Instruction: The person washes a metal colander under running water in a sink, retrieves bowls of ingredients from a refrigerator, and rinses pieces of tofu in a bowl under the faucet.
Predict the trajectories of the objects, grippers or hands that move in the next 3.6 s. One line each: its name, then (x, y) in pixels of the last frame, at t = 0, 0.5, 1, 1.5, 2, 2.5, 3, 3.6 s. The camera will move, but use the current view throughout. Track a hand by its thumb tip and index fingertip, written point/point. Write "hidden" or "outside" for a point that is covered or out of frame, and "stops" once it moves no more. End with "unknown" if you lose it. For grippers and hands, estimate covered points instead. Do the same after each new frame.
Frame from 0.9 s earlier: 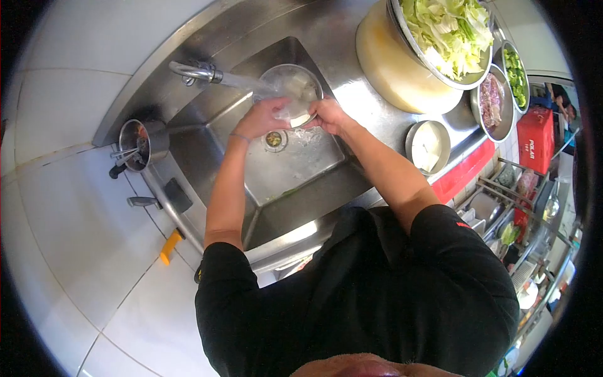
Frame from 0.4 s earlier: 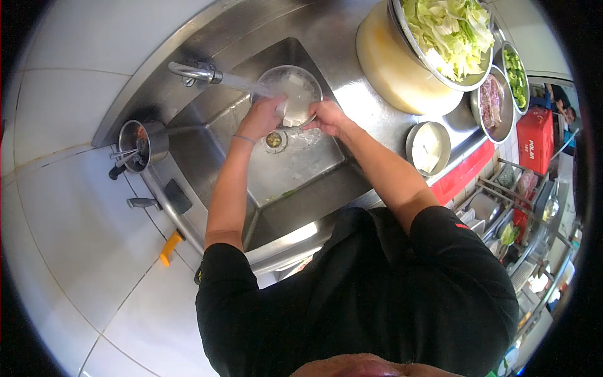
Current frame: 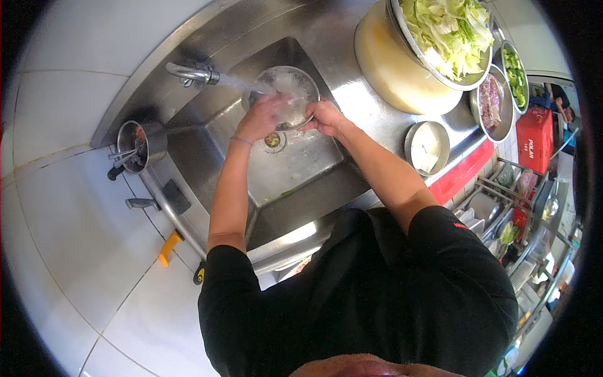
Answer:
steel bowl of tofu pieces: (285, 98) (287, 104) (302, 99) (282, 108) (299, 114) (353, 131) (389, 144) (394, 148)
steel bowl of tofu in cloudy water: (427, 148) (427, 148) (427, 148) (427, 148) (427, 148) (427, 148) (461, 147) (319, 112)
left hand: (280, 118)/(291, 99) (300, 113)/(283, 83) (320, 103)/(292, 88) (257, 105)/(249, 94) (274, 128)/(273, 115) (326, 135)/(328, 117) (368, 144)/(365, 127) (285, 113)/(284, 95)
right hand: (305, 112)/(301, 98) (302, 118)/(302, 99) (322, 118)/(322, 84) (299, 122)/(294, 113) (317, 126)/(312, 116) (427, 172)/(420, 170) (463, 171)/(462, 161) (349, 133)/(349, 111)

